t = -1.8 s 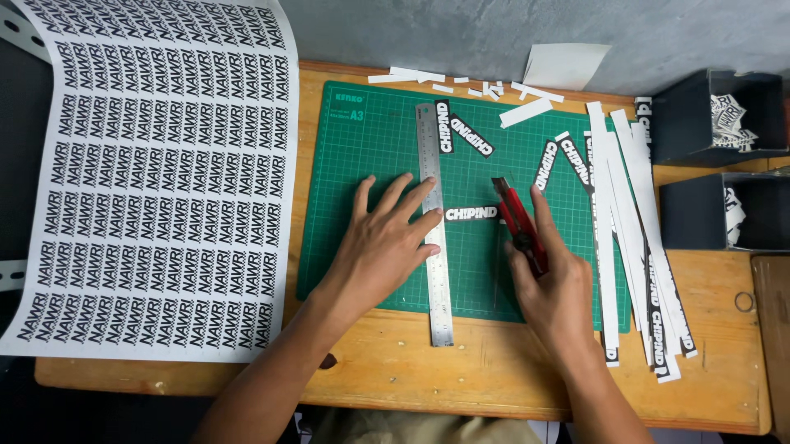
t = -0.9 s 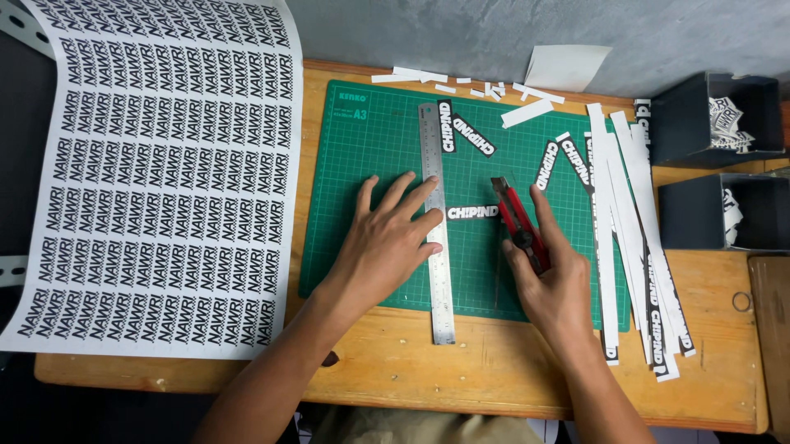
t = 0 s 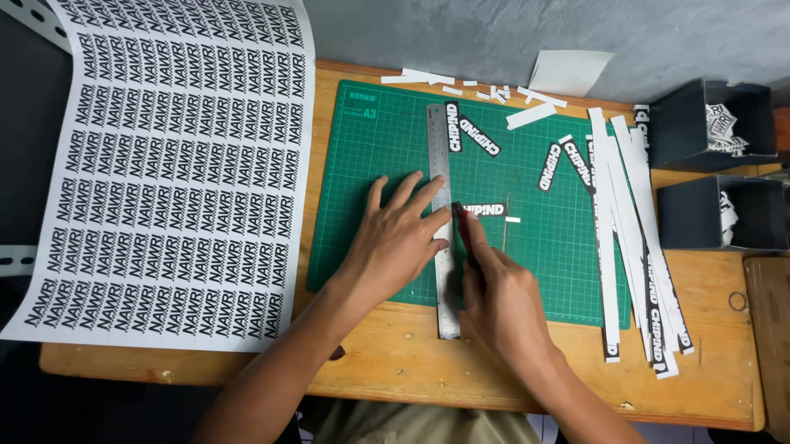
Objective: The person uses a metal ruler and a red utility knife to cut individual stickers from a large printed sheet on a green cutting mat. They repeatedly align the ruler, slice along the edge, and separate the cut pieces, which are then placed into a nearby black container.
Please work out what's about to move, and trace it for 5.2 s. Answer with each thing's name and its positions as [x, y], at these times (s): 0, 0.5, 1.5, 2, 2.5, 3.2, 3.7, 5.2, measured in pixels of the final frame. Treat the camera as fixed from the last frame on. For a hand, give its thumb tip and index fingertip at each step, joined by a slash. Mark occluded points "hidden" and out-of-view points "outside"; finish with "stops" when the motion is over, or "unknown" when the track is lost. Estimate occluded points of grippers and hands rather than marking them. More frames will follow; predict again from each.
red utility knife: [468, 241] [467, 259] [472, 262] [501, 242] [519, 190] [509, 169] [519, 181] [565, 171]
metal ruler: [442, 222] [442, 222] [443, 222] [443, 222] [444, 222] [421, 226] stops
small CHIPIND sticker: [480, 210] [480, 210] [480, 210] [484, 201] [478, 155] [460, 142] [486, 142] [507, 186]
small CHIPIND sticker: [479, 136] [479, 136] [479, 136] [479, 136] [479, 136] [474, 130] [472, 155] hidden
small CHIPIND sticker: [549, 168] [549, 168] [549, 168] [549, 168] [549, 168] [549, 168] [549, 168] [504, 147]
left hand: [439, 244]/[447, 219] [442, 239]/[442, 222] [440, 239]/[440, 222] [449, 241]/[465, 208] [448, 215]/[465, 161] [442, 231]/[448, 156] [466, 214]/[472, 154] [507, 232]/[495, 175]
right hand: [472, 269]/[468, 214] [473, 296]/[467, 233] [480, 292]/[468, 232] [496, 261]/[498, 223] [516, 208]/[518, 171] [510, 192]/[519, 154] [519, 202]/[522, 167] [573, 194]/[578, 159]

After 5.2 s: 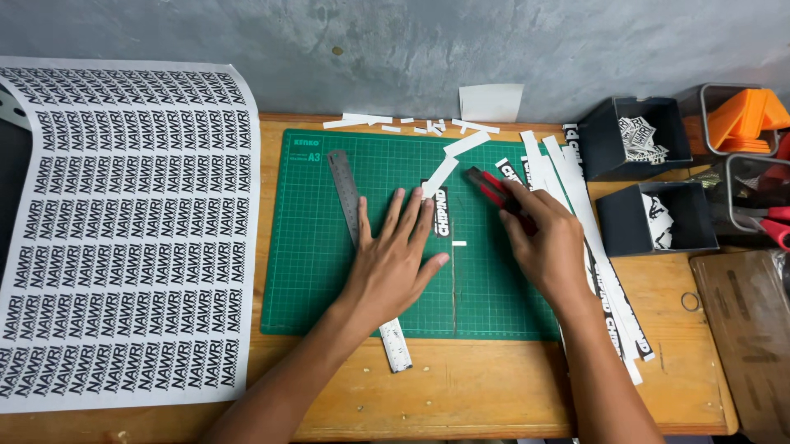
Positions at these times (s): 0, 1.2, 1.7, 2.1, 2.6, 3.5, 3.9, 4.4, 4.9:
red utility knife: [496, 194] [478, 211] [478, 211] [489, 209] [502, 214] [484, 193] [495, 194] [504, 227] [505, 225]
small CHIPIND sticker: [439, 176] [435, 185] [437, 180] [447, 178] [461, 188] [462, 218] [455, 221] stops
left hand: [449, 257]/[431, 204] [454, 262]/[449, 217] [454, 258]/[444, 213] [462, 261]/[445, 207] [465, 262]/[442, 207] [414, 239]/[427, 230] [425, 242]/[429, 221] [436, 244]/[438, 216] [419, 242]/[438, 227]
right hand: [507, 214]/[506, 181] [481, 227]/[481, 198] [483, 227]/[483, 199] [495, 227]/[494, 197] [514, 232]/[511, 201] [464, 215]/[485, 180] [488, 204]/[500, 185] [512, 238]/[509, 226] [509, 235]/[505, 218]

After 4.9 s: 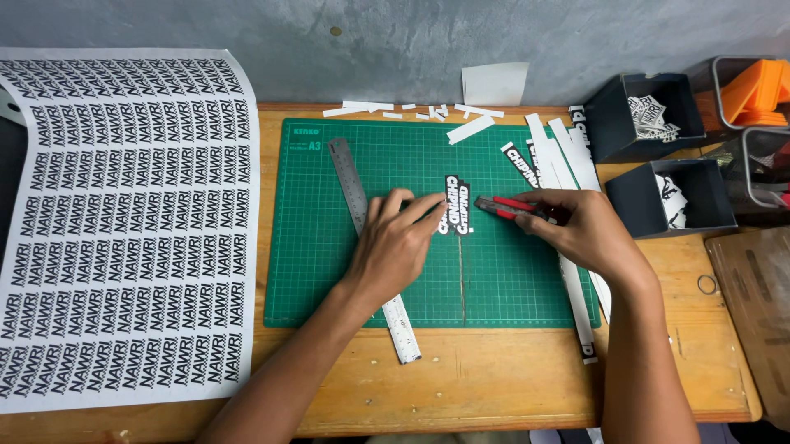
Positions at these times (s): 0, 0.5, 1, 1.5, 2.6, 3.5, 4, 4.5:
red utility knife: [513, 210] [501, 215] [501, 213] [501, 215] [546, 222] [746, 233] [719, 251] [577, 258]
small CHIPIND sticker: [454, 205] [454, 206] [455, 206] [456, 204] [492, 201] [682, 207] [672, 201] [672, 201]
left hand: [425, 229]/[445, 213] [428, 231]/[452, 212] [435, 232]/[453, 216] [438, 231]/[460, 211] [487, 211]/[483, 192] [666, 190]/[677, 196] [660, 211]/[660, 211] [435, 246]/[430, 215]
right hand: [519, 219]/[513, 203] [503, 224]/[498, 206] [503, 223]/[498, 205] [495, 229]/[490, 207] [547, 239]/[542, 211] [748, 243]/[747, 227] [720, 264]/[715, 243] [568, 276]/[597, 230]

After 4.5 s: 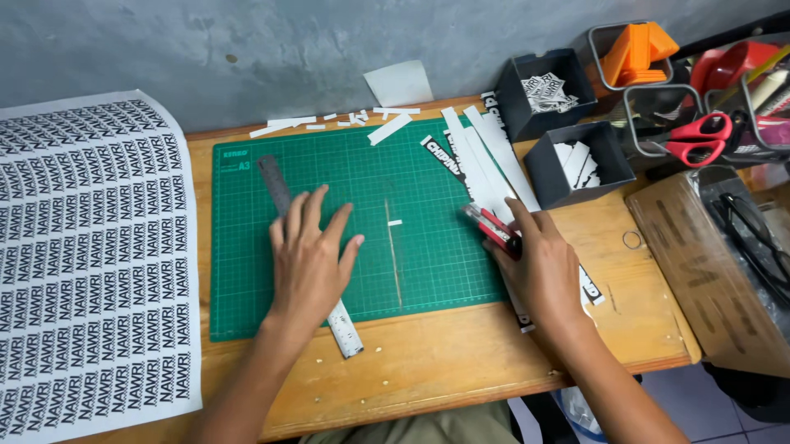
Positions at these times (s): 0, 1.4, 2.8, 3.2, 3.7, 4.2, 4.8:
red utility knife: [496, 231] [490, 219] [411, 214] [440, 206] [403, 224] [371, 219] [377, 201]
long CHIPIND sticker strip: hidden hidden [327, 207] [379, 191] [332, 223] [316, 229] [297, 233]
left hand: [358, 238]/[348, 210] [347, 259]/[334, 220] [290, 195]/[296, 190] [281, 213]/[255, 190] [291, 233]/[278, 199] [310, 243]/[294, 195] [340, 261]/[319, 199]
right hand: [491, 248]/[509, 201] [489, 240]/[508, 190] [402, 233]/[396, 200] [440, 222]/[434, 195] [414, 239]/[398, 211] [387, 233]/[372, 209] [378, 225]/[369, 195]

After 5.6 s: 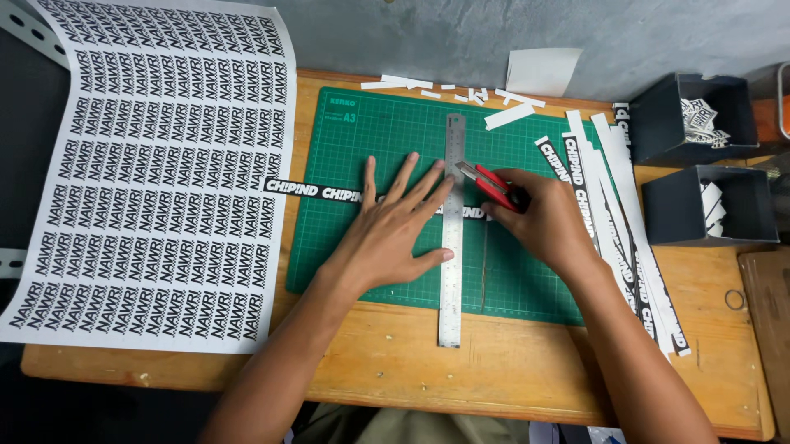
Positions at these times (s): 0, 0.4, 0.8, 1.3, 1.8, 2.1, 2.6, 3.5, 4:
red utility knife: [492, 186] [477, 184] [510, 195] [528, 206] [523, 205] stops
metal ruler: [453, 229] [458, 228] [461, 226] [467, 218] stops
left hand: [452, 257]/[451, 179] [465, 254]/[461, 187] [475, 244]/[464, 177] [474, 245]/[468, 173] [476, 237]/[472, 169] [477, 243]/[477, 177] stops
right hand: [490, 213]/[494, 176] [473, 210]/[478, 172] [500, 218]/[508, 186] [508, 222]/[525, 192] [506, 221]/[521, 193] stops

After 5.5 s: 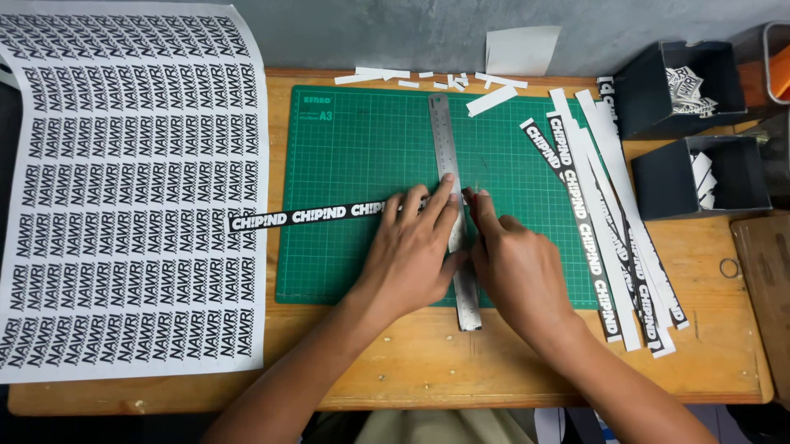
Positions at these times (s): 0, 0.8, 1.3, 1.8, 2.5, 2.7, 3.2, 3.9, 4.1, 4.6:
red utility knife: [473, 224] [525, 196] [513, 216] [496, 230] [514, 212] [519, 210] [513, 199] [442, 238] [437, 243] [446, 237]
long CHIPIND sticker strip: [347, 211] [348, 212] [349, 210] [351, 209] [344, 209] [345, 207] [380, 199] [385, 206] stops
small white end offcut: hidden [466, 197] [466, 197] [467, 195] [479, 183] [495, 172] [507, 158] stops
left hand: [460, 258]/[453, 202] [427, 220]/[434, 177] [397, 200]/[381, 140] [398, 198]/[381, 139] [381, 196]/[367, 136] [384, 197]/[367, 136] [400, 194]/[394, 133] [405, 193]/[385, 134] [403, 193]/[368, 133] [405, 189]/[364, 132]
right hand: [486, 243]/[479, 196] [528, 219]/[530, 172] [518, 241]/[511, 194] [506, 252]/[490, 207] [524, 243]/[515, 191] [522, 237]/[513, 189] [511, 221]/[518, 173] [438, 258]/[446, 235] [432, 261]/[442, 239] [439, 257]/[446, 230]

